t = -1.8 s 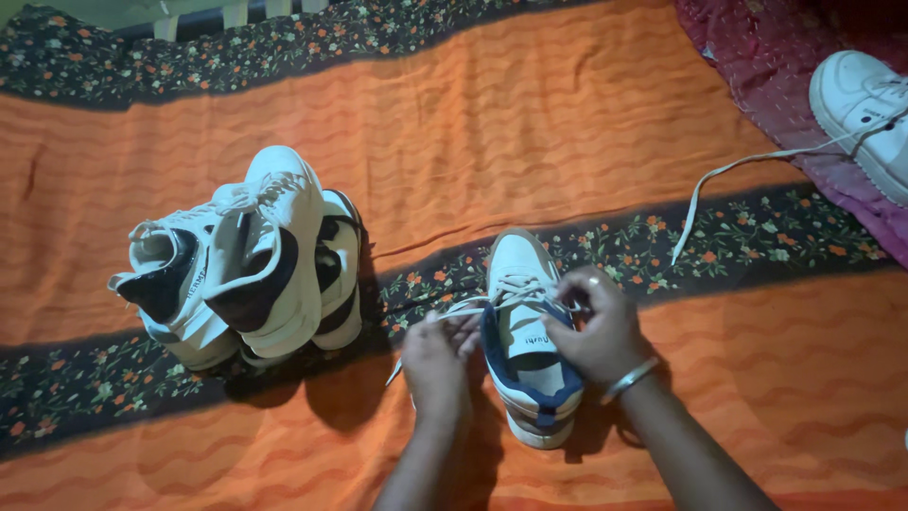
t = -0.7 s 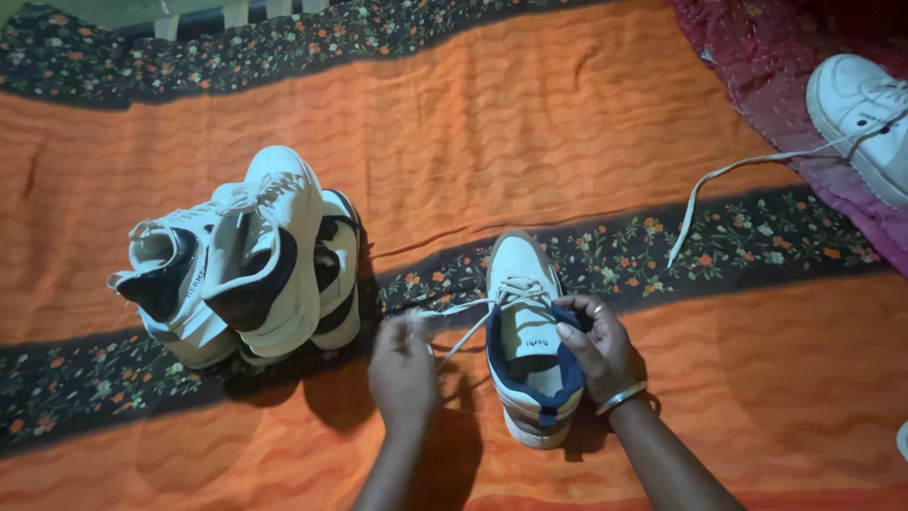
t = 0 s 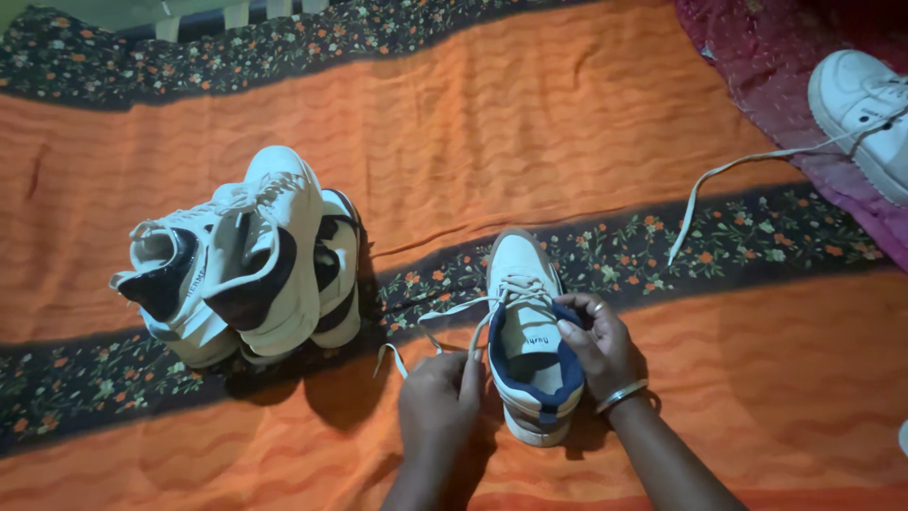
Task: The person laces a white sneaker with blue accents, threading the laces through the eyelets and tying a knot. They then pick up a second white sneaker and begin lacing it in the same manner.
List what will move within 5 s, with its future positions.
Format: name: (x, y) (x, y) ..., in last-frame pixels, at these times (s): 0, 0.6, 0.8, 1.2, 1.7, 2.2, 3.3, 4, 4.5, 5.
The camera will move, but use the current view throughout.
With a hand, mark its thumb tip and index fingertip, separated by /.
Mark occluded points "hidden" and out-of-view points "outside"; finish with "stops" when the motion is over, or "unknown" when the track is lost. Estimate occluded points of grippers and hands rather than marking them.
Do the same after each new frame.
white shoelace: (487, 312) (486, 311) (485, 312) (485, 308) (529, 298) (527, 294) (529, 288) (525, 295) (523, 295) (531, 298)
left hand: (475, 359)/(471, 370) (402, 347)/(397, 371) (401, 353)/(391, 372) (407, 322)/(409, 314) (550, 289)/(541, 284) (552, 315)/(545, 322) (559, 318)/(549, 319) (503, 342)/(472, 332) (499, 341)/(481, 326) (493, 342)/(486, 316)
right hand: (564, 324)/(560, 301) (565, 324)/(559, 302) (563, 322)/(557, 305) (565, 321)/(557, 313) (584, 318)/(565, 309) (585, 316)/(566, 307) (588, 304)/(570, 301) (571, 304)/(562, 296) (570, 304)/(562, 304) (581, 297)/(570, 287)

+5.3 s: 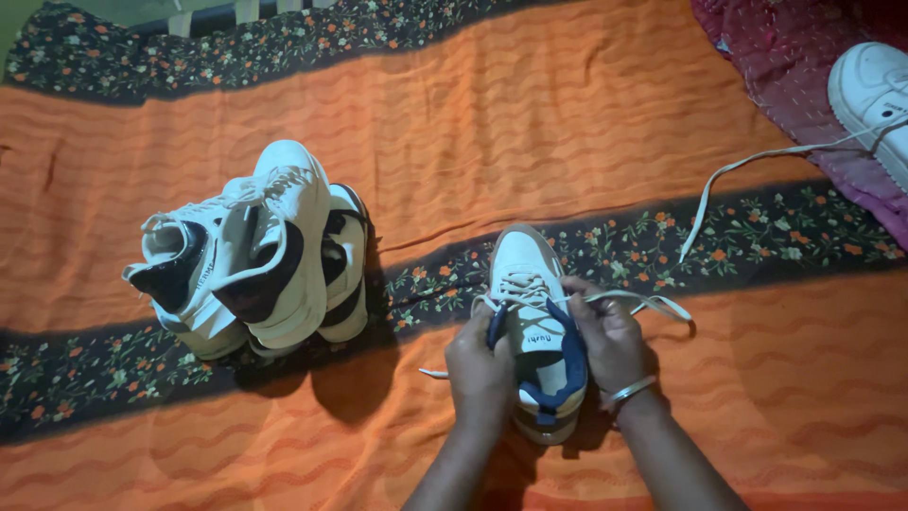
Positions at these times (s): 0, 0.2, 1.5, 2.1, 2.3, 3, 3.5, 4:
white shoelace: (545, 295) (550, 297) (548, 297) (545, 297) (524, 292) (510, 294) (500, 302) (511, 300)
left hand: (503, 333)/(503, 308) (501, 327)/(494, 292) (493, 323)/(490, 311) (487, 326)/(489, 315) (489, 324)/(488, 312) (490, 329)/(490, 308) (385, 324)/(401, 317) (473, 331)/(480, 335)
right hand: (585, 295)/(571, 284) (588, 294)/(574, 285) (628, 298)/(604, 330) (619, 287)/(628, 283) (553, 293)/(556, 288) (503, 325)/(508, 318) (551, 316)/(572, 293) (563, 314)/(568, 300)

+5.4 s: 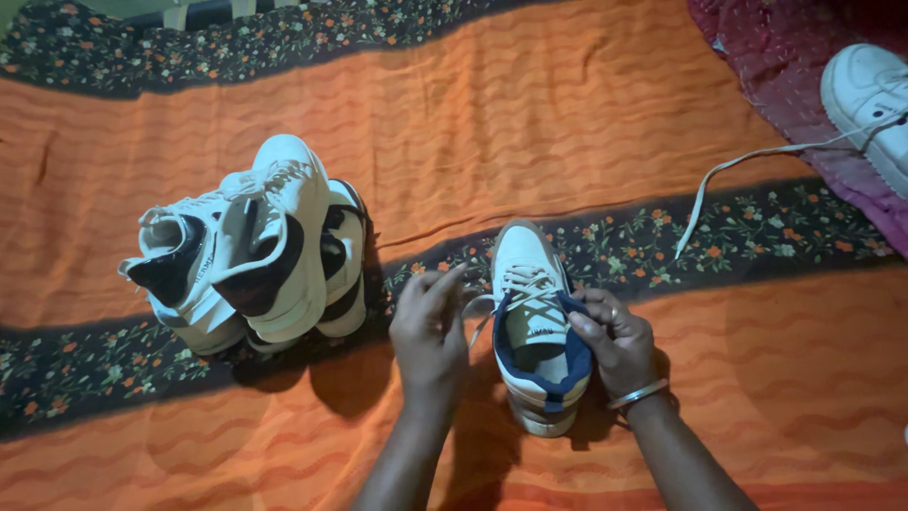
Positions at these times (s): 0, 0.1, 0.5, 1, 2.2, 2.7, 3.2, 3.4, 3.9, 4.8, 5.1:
white shoelace: (514, 294) (520, 295) (525, 283) (526, 281) (529, 280) (526, 283) (526, 278) (525, 277) (523, 276) (530, 288) (538, 290)
left hand: (460, 299)/(460, 271) (498, 304)/(504, 278) (552, 315)/(561, 303) (561, 305)/(565, 299) (569, 309)/(561, 301) (561, 301)/(561, 295) (561, 312)/(550, 303) (558, 306)/(551, 297) (553, 306)/(546, 298) (555, 306)/(534, 302) (531, 314)/(522, 289)
right hand: (578, 321)/(571, 318) (580, 321)/(572, 327) (581, 318)/(575, 315) (583, 321)/(575, 305) (589, 317)/(576, 312) (591, 312)/(572, 306) (585, 312)/(572, 310) (584, 311)/(571, 310) (577, 313)/(569, 305) (573, 306)/(561, 298) (616, 290)/(603, 290)

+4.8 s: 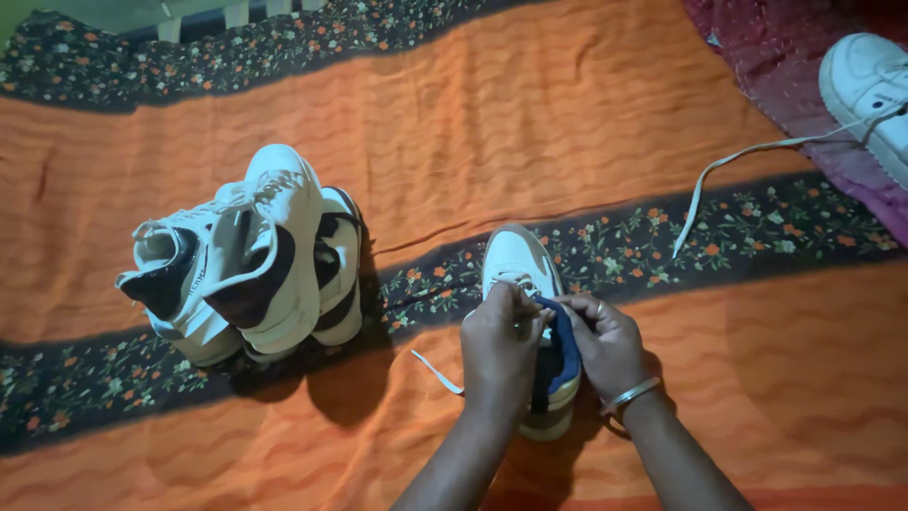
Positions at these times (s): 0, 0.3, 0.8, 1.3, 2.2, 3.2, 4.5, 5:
white shoelace: (522, 294) (532, 295) (541, 295) (538, 295) (510, 286) (518, 286) (537, 276) (522, 268)
left hand: (547, 312)/(525, 308) (521, 321)/(509, 297) (491, 342)/(478, 350) (495, 334)/(472, 343) (503, 343)/(484, 290) (501, 305)/(499, 279) (513, 253)/(531, 273) (509, 242)/(520, 246)
right hand: (568, 310)/(556, 303) (610, 293)/(597, 293) (622, 286)/(620, 292) (597, 285)/(588, 295) (543, 350)/(529, 303) (561, 302)/(578, 305) (549, 275)/(547, 275) (538, 270)/(521, 256)

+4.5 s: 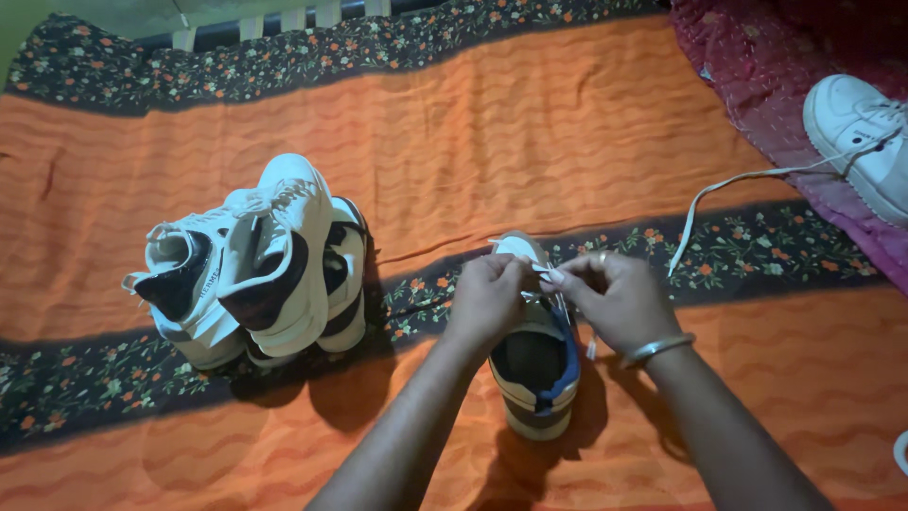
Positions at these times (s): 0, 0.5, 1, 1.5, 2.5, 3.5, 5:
white shoelace: (543, 284) (530, 276) (528, 275) (529, 296) (524, 302) (523, 295) (523, 293)
left hand: (522, 261)/(538, 281) (521, 250)/(531, 254) (525, 259)/(536, 274) (461, 280)/(477, 290) (487, 316)/(480, 315) (511, 289)/(519, 296) (525, 289)/(527, 303)
right hand: (557, 283)/(555, 284) (545, 279)/(528, 264) (537, 278)/(519, 263) (644, 236)/(639, 245) (566, 309)/(570, 302) (530, 292)/(525, 277) (538, 285)/(534, 290)

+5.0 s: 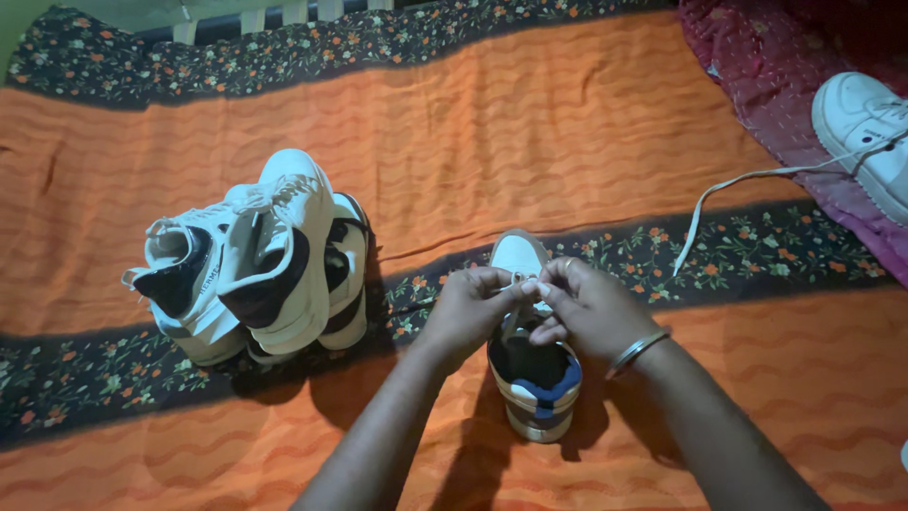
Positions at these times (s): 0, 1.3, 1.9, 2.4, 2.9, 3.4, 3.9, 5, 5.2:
left hand: (528, 288)/(529, 302) (527, 281)/(527, 294) (530, 281)/(530, 298) (530, 281)/(531, 299) (523, 305)/(515, 299) (531, 296)/(525, 292) (521, 303)/(514, 302) (504, 341)/(485, 306) (479, 335)/(471, 318)
right hand: (540, 284)/(536, 289) (544, 299)/(552, 296) (538, 286)/(537, 282) (542, 288)/(543, 288) (535, 306)/(539, 289) (547, 277)/(534, 289) (540, 288)/(533, 292) (552, 341)/(570, 284) (566, 339)/(565, 305)

